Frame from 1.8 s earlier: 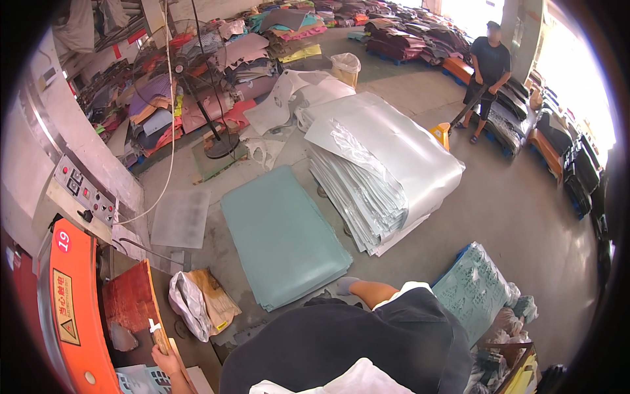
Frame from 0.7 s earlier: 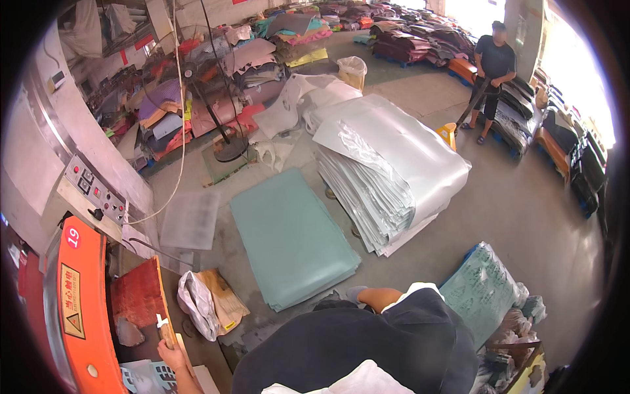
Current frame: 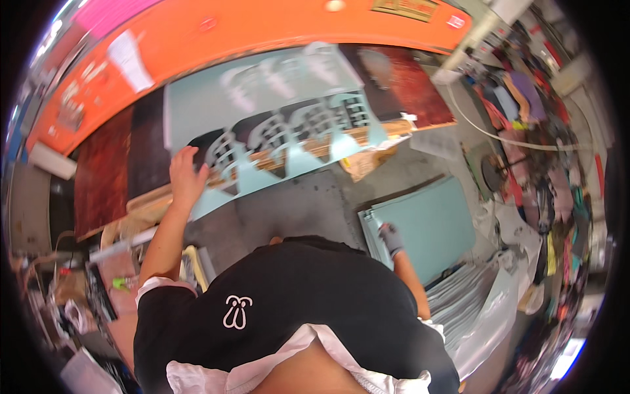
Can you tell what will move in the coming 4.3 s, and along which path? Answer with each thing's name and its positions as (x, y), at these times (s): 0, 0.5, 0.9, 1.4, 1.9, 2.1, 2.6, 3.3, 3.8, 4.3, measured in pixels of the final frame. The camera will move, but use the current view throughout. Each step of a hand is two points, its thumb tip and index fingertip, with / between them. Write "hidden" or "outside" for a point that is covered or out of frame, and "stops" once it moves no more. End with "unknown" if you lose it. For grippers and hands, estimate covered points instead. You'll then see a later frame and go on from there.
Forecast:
teal sheet with cut-outs: (271, 123) (271, 123) (271, 123) (270, 132) (258, 126) (266, 128) (261, 130) (259, 136) (258, 132) (254, 126)
red-brown wooden sliding press table with black mat: (246, 133) (227, 128) (246, 124) (257, 140) stops
left hand: (206, 166)/(198, 148) (182, 172)/(176, 175) (178, 171)/(172, 186) (165, 172)/(169, 174) (162, 121)/(165, 125) (165, 121)/(164, 127) (169, 118)/(166, 126) (171, 123)/(168, 132) (171, 127)/(170, 135) (174, 136)/(169, 130)
right hand: (382, 227)/(381, 230) (373, 129)/(382, 117) (367, 131)/(378, 125) (378, 117)/(385, 114) (333, 71)/(341, 76) (338, 74)/(340, 77) (342, 73)/(350, 74) (351, 76)/(351, 76) (341, 69)/(347, 74) (348, 96)/(360, 92)

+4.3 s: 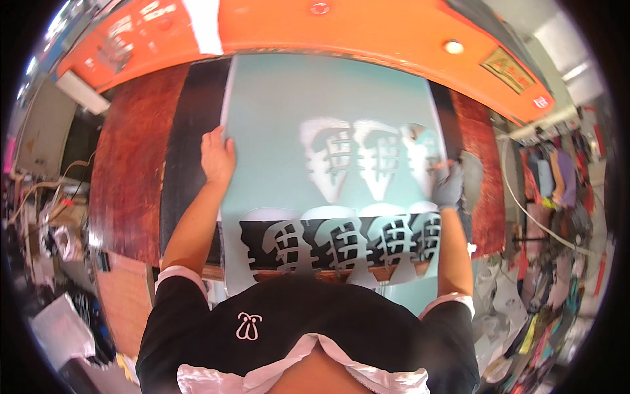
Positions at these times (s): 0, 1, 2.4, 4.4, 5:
left hand: (229, 140)/(223, 130) (227, 181)/(219, 165) (208, 153)/(201, 140) unknown
right hand: (436, 166)/(447, 164) (452, 174)/(470, 167) (453, 179)/(464, 172) (446, 185)/(460, 178) (448, 187)/(459, 184)

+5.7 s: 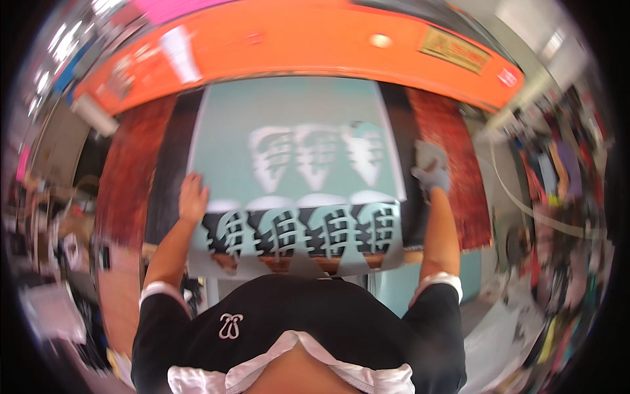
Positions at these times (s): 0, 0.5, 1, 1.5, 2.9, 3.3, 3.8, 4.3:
grey shield-shaped cutting die: (430, 164) (432, 155) (247, 147) (235, 159) stops
left hand: (204, 189)/(198, 176) (200, 204)/(197, 192) (208, 206)/(203, 192) (206, 207)/(202, 193) (220, 140)/(217, 126) (185, 222)/(178, 204) (192, 241)/(188, 245) (190, 222)/(187, 228)
right hand: (415, 171)/(436, 162) (426, 159)/(428, 150) (229, 149)/(248, 135) (258, 163)/(275, 154) (235, 197)/(245, 163) (316, 250)/(327, 244) (305, 233)/(315, 231) (400, 190)/(395, 183)

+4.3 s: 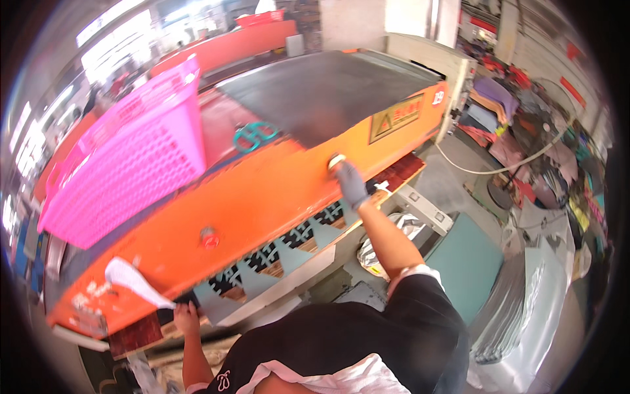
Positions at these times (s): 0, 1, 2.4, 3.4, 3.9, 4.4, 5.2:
teal sheet with cut-outs: (276, 258) (276, 258) (276, 258) (276, 258) (279, 233) (271, 228) (276, 243)
grey shield-shaped cutting die: (213, 228) (213, 228) (220, 197) (197, 202) stops
red-brown wooden sliding press table with black mat: (271, 264) (247, 253) (242, 250) stops
left hand: (190, 304)/(189, 311) (189, 301)/(187, 307) (205, 267)/(200, 257) (205, 269)/(198, 259) (198, 290)/(204, 292) (192, 294)/(201, 296) (231, 347)/(236, 345)
right hand: (337, 168)/(333, 171) (334, 223)/(336, 219) (209, 197)/(213, 190) (253, 185)/(263, 172) (359, 205)/(374, 199) (377, 201)/(381, 203) (409, 234)/(410, 242)

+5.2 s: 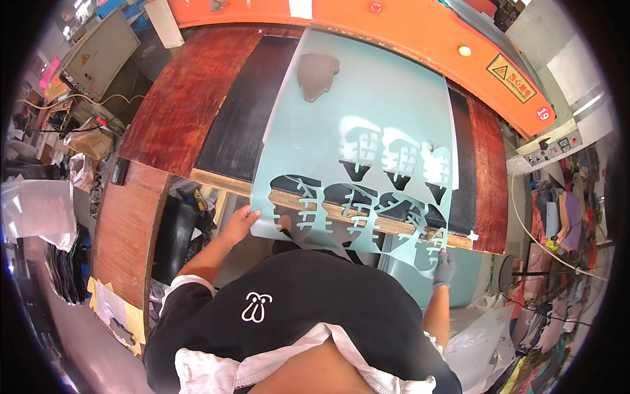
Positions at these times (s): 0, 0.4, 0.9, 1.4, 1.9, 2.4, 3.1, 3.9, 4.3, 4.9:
teal sheet with cut-outs: (359, 148) (362, 146) (359, 156) (359, 142) (352, 132) (358, 132) (346, 115) stops
grey shield-shaped cutting die: (317, 75) (317, 75) (317, 75) (317, 75) (317, 75) (317, 75) (317, 75) (314, 101) (314, 99) (308, 86)
red-brown wooden sliding press table with black mat: (330, 123) (330, 123) (330, 123) (330, 123) (330, 123) (330, 123) (330, 123) (330, 123) (330, 123) (311, 126)
left hand: (259, 213)/(264, 212) (265, 218)/(265, 215) (258, 232)/(253, 230) (268, 216)/(254, 216) (268, 152)/(262, 162) (273, 156)/(267, 166) (266, 131)/(264, 126) (294, 70)/(301, 72) (295, 67)/(300, 70) (247, 170)/(246, 168)
right hand: (445, 250)/(439, 253) (454, 232)/(447, 237) (441, 245)/(438, 251) (445, 248)/(451, 246) (442, 187)/(452, 188) (452, 169)/(454, 176) (405, 139)/(419, 132) (304, 138)/(319, 104) (305, 138)/(319, 103) (378, 200)/(386, 196)

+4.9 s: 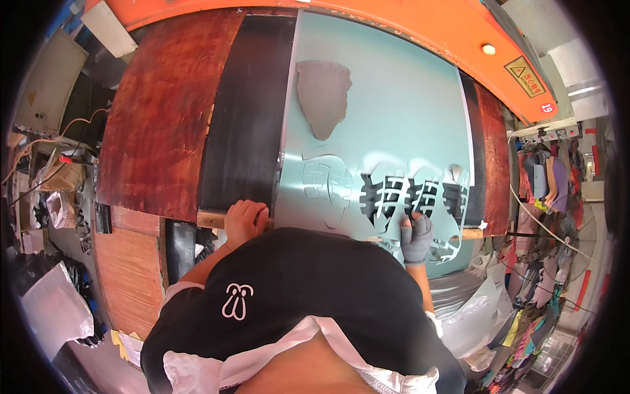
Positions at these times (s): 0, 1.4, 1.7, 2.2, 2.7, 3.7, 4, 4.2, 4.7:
grey shield-shaped cutting die: (323, 97) (323, 97) (323, 97) (323, 97) (323, 97) (331, 48) (354, 49) (379, 55) (374, 64)
red-brown wooden sliding press table with black mat: (315, 128) (347, 66) (323, 54) (328, 73) (309, 97) (317, 99) stops
left hand: (265, 213)/(263, 210) (280, 33)/(273, 38) (288, 30)/(284, 33) (289, 76)/(283, 82) (278, 163)/(270, 170) (310, 106)/(310, 94) (306, 108)/(308, 96) stops
right hand: (407, 221)/(414, 215) (457, 88)/(456, 94) (459, 88)/(458, 93) (472, 134)/(471, 140) (463, 144)/(464, 142) (311, 76)/(338, 53) (351, 53)/(354, 50) (373, 62)/(382, 55) (355, 77)/(377, 63)

